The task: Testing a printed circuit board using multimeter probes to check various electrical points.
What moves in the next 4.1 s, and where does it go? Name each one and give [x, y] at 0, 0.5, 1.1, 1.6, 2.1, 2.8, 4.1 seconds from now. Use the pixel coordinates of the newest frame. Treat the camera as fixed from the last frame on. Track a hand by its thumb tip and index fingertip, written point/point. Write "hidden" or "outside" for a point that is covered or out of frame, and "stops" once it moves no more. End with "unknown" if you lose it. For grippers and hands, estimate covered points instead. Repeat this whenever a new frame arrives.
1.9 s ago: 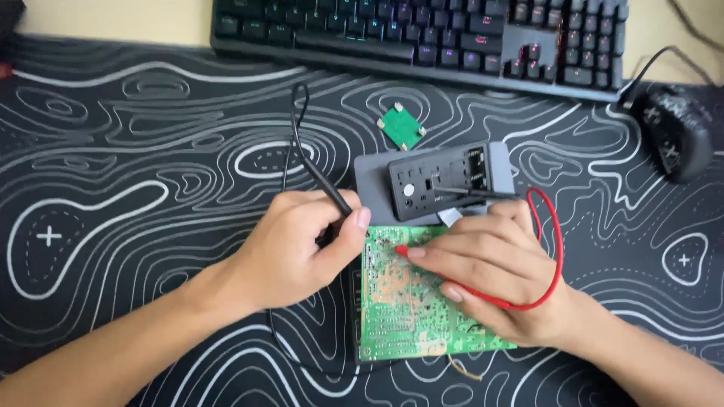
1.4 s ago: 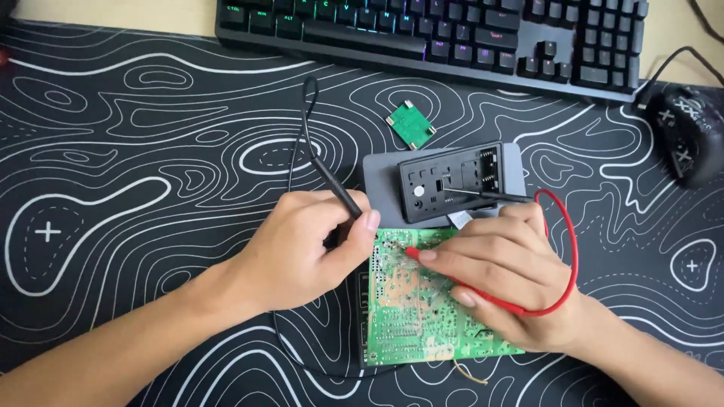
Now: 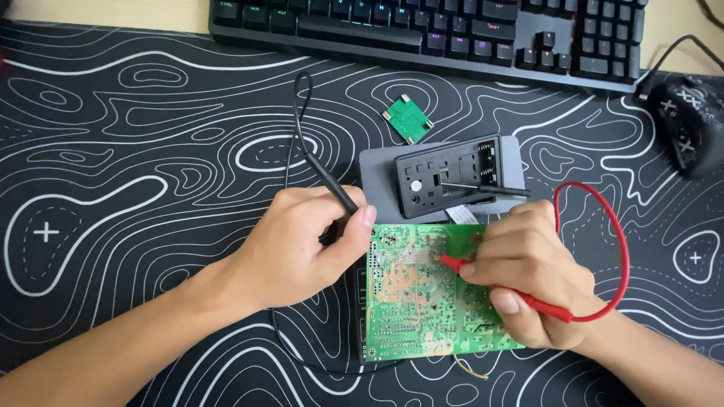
red multimeter probe: [506, 291] [522, 297] [529, 305] [519, 300] [524, 304] [520, 307] [517, 309]
right hand: [506, 293]/[470, 276] [518, 295]/[487, 286] [525, 310]/[491, 300] [514, 317]/[476, 293] [518, 313]/[481, 296] [514, 319]/[479, 301] [515, 321]/[475, 305]

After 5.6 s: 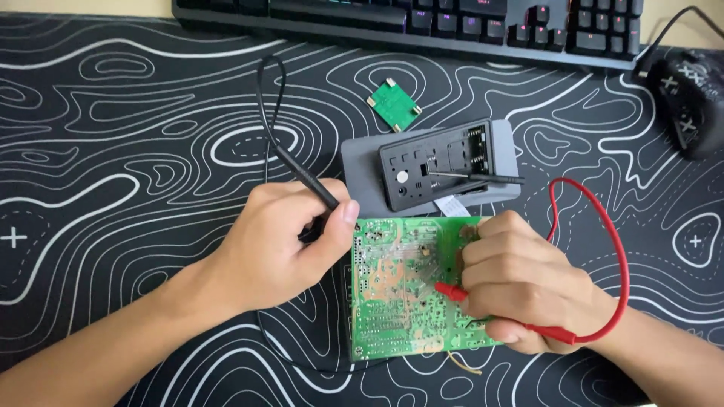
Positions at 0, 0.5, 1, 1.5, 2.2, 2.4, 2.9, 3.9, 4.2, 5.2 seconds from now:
red multimeter probe: [505, 315] [504, 317] [511, 309] [511, 300] [519, 294] [520, 293] [522, 288] [520, 294] stops
right hand: [502, 333]/[463, 307] [501, 335]/[462, 310] [505, 316]/[470, 302] [506, 307]/[470, 293] [516, 296]/[482, 288] [515, 292]/[482, 285] [516, 290]/[484, 278] [517, 301]/[481, 288] [515, 302]/[479, 290] [519, 297]/[484, 288]

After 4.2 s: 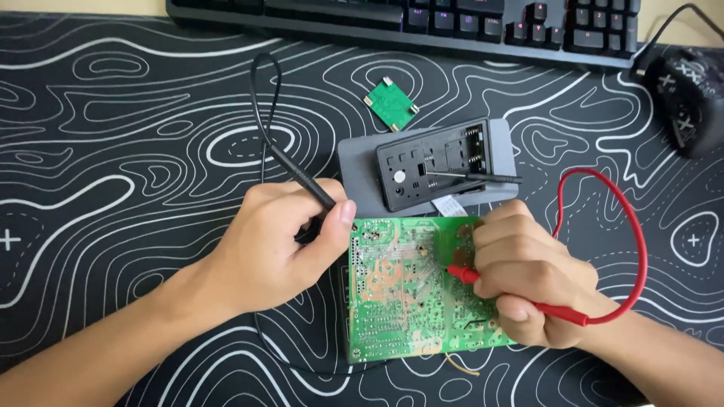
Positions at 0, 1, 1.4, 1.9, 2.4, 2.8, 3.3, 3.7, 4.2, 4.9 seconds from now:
red multimeter probe: [517, 297] [518, 296] [518, 294] [516, 288] [515, 288] [511, 290] [508, 295] [506, 297] [503, 299] [499, 297]
right hand: [513, 303]/[477, 291] [517, 297]/[482, 288] [515, 299]/[480, 287] [517, 290]/[478, 278] [515, 294]/[478, 280] [510, 297]/[473, 284] [506, 303]/[469, 288] [505, 309]/[463, 294] [498, 312]/[460, 290] [494, 304]/[455, 292]

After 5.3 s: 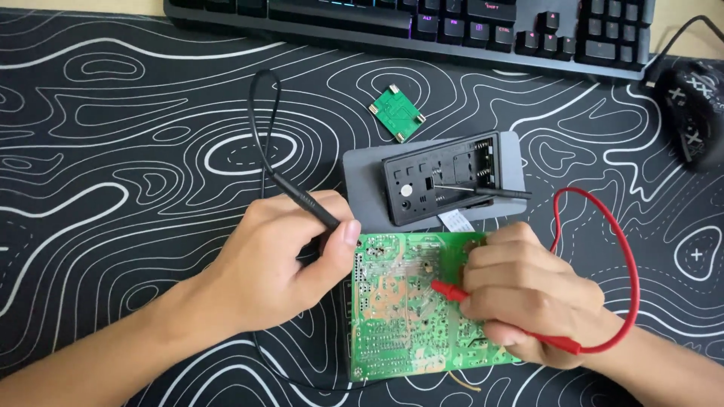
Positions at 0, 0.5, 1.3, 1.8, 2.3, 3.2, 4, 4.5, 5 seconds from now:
black multimeter probe: [316, 208] [315, 215] [313, 211] [312, 211] [319, 223] [317, 197] [315, 199] stops
red multimeter probe: [506, 319] [508, 320] [505, 316] [506, 321] [512, 319] [513, 317] [513, 315] [516, 312] [519, 307]
left hand: [354, 226]/[333, 259] [353, 227]/[338, 255] [354, 225]/[339, 256] [354, 226]/[333, 257] [354, 227]/[330, 258] [351, 219]/[305, 261] stops
right hand: [497, 329]/[461, 307] [495, 333]/[459, 311] [496, 321]/[460, 307] [495, 323]/[462, 309] [497, 322]/[464, 308] [502, 321]/[470, 307] [499, 317]/[469, 304] [507, 311]/[477, 300] [510, 308]/[482, 295]

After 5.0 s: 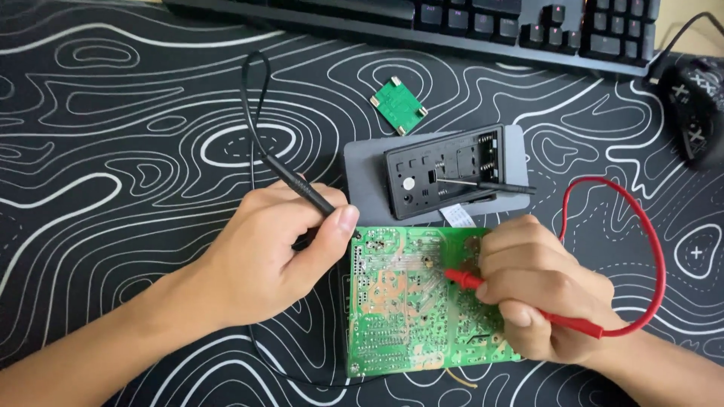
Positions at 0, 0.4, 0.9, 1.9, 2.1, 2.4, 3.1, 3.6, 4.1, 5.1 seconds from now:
red multimeter probe: [523, 304] [561, 284] [572, 292] [589, 272] [589, 258] [591, 257] [599, 269] [590, 273] [576, 272] [580, 271]
left hand: [350, 213]/[304, 258] [352, 217]/[311, 259] [355, 216]/[315, 257] [348, 218]/[332, 256] [348, 217]/[330, 253] [348, 217]/[330, 255] [351, 218]/[333, 254] [352, 217]/[330, 258] stops
right hand: [514, 305]/[485, 292] [558, 282]/[525, 272] [533, 295]/[526, 285] [537, 262]/[536, 252] [536, 256]/[538, 237] [541, 254]/[540, 235] [550, 265]/[550, 264] [538, 270]/[536, 263] [528, 271]/[527, 255] [530, 279]/[528, 278]

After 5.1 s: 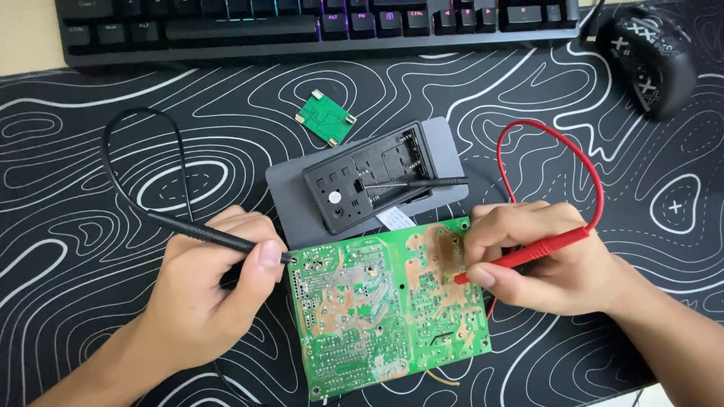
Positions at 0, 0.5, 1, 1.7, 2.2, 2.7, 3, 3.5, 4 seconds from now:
red multimeter probe: [521, 257] [523, 251] [520, 287] [514, 315] [512, 299] [514, 303] [514, 302] [465, 390] [458, 381]
right hand: [472, 273]/[474, 271] [470, 274]/[474, 269] [461, 309]/[471, 303] [452, 330]/[466, 320] [457, 324]/[465, 318] [456, 320]/[470, 317] [454, 322]/[468, 315] [432, 399]/[417, 384] [432, 373]/[409, 372]

